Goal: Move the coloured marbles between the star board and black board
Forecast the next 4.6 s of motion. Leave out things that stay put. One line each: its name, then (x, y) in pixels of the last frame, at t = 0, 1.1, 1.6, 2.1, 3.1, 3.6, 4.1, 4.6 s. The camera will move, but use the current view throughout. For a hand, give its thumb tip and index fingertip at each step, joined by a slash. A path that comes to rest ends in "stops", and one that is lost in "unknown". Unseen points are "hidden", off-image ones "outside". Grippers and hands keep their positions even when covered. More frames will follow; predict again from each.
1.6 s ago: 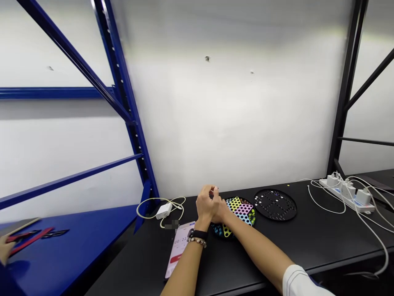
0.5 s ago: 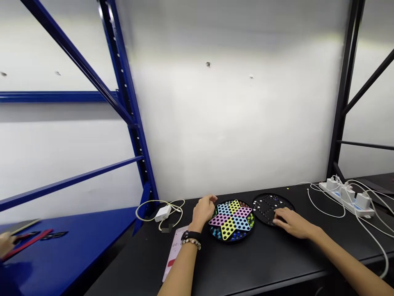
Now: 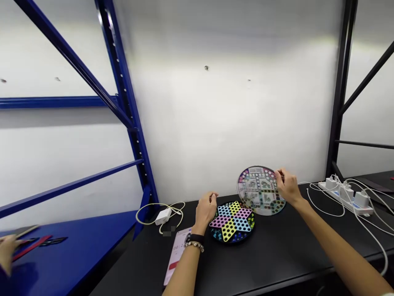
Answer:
round black lid with printed game face: (262, 191) (236, 219) (237, 219) (238, 221) (238, 219) (264, 180) (270, 200) (272, 204)
left hand: (213, 195)/(218, 197) (234, 213)/(224, 201) (234, 213)/(224, 203) (237, 215)/(227, 205) (227, 204)/(221, 198) (224, 202)/(222, 199) (230, 214)/(225, 206) (230, 214)/(225, 206)
right hand: (272, 175)/(272, 180) (244, 198)/(247, 203) (243, 200)/(247, 204) (237, 210)/(236, 202) (239, 202)/(242, 199) (273, 172)/(275, 176) (263, 212)/(262, 209) (241, 207)/(243, 207)

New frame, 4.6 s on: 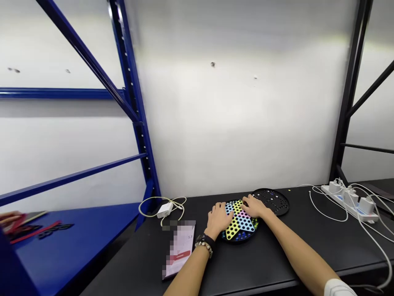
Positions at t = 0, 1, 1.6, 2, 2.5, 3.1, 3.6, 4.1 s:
round star checkers board: (238, 220) (238, 220) (239, 220) (242, 228) stops
left hand: (231, 210)/(226, 203) (231, 210)/(227, 204) (232, 210)/(228, 203) (235, 216)/(238, 205) (236, 214)/(236, 206) (237, 215)/(238, 208) (238, 214)/(238, 208) (239, 212)/(239, 208)
right hand: (241, 204)/(244, 205) (247, 201)/(250, 210) (266, 193)/(267, 195) (247, 202)/(242, 204) (237, 204)/(238, 207) (240, 203)/(244, 210) (253, 188)/(255, 199) (249, 198)/(249, 200)

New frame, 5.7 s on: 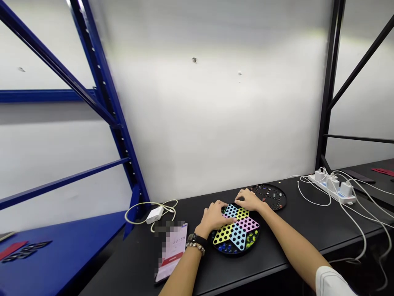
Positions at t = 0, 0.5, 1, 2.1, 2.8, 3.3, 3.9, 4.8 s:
right hand: (236, 201)/(236, 203) (239, 202)/(247, 209) (236, 203)/(245, 211) (228, 206)/(231, 210) (230, 199)/(240, 210) (243, 188)/(248, 200) (234, 210)/(236, 213) (243, 207)/(241, 208)

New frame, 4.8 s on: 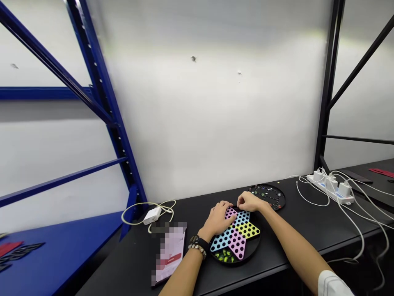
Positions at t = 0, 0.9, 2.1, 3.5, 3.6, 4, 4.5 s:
round star checkers board: (235, 233) (235, 233) (229, 223) (228, 225) (228, 224) (227, 225) (231, 228)
left hand: (235, 214)/(234, 207) (234, 225)/(229, 209) (227, 216)/(228, 207) (229, 215)/(226, 208) (230, 217)/(223, 209) (230, 220)/(226, 209) (230, 226)/(228, 203)
right hand: (242, 207)/(240, 209) (249, 189)/(249, 193) (239, 200)/(235, 202) (254, 188)/(255, 193) (258, 188)/(259, 192) (244, 192)/(242, 195) (230, 208)/(226, 205)

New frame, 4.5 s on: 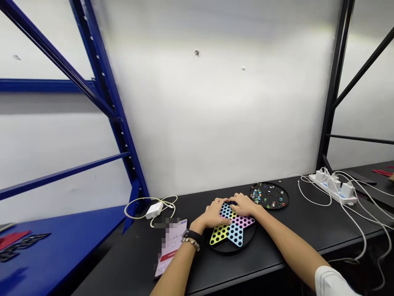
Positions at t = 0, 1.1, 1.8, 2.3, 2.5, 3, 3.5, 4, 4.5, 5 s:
left hand: (230, 223)/(229, 200) (234, 216)/(231, 206) (238, 224)/(234, 209) (231, 214)/(231, 198) (231, 217)/(225, 200) (231, 215)/(223, 200) (232, 215)/(225, 203) (232, 216)/(226, 203) (233, 215)/(227, 203) (233, 219)/(227, 202)
right hand: (231, 206)/(227, 202) (232, 202)/(238, 211) (254, 187)/(256, 193) (235, 199)/(229, 197) (228, 208)/(225, 207) (237, 197)/(239, 206) (230, 206)/(233, 209) (231, 204)/(238, 212) (240, 188)/(244, 201) (250, 189)/(251, 193)

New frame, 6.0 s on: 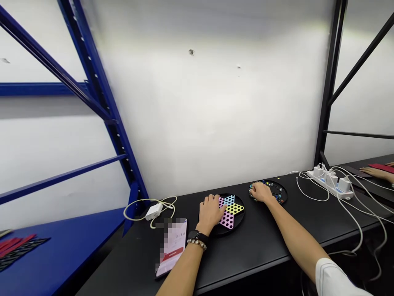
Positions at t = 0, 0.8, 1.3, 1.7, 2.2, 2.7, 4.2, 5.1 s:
small yellow marble: (278, 178) (278, 178) (278, 178) hidden hidden hidden hidden (268, 169)
left hand: (225, 204)/(220, 198) (241, 216)/(237, 221) stops
right hand: (251, 189)/(253, 192) (237, 209)/(239, 211) (247, 188)/(248, 190) (279, 188)/(278, 184) (272, 187)/(268, 183) (273, 186)/(270, 182) (267, 182)/(265, 179) (268, 169)/(267, 171)

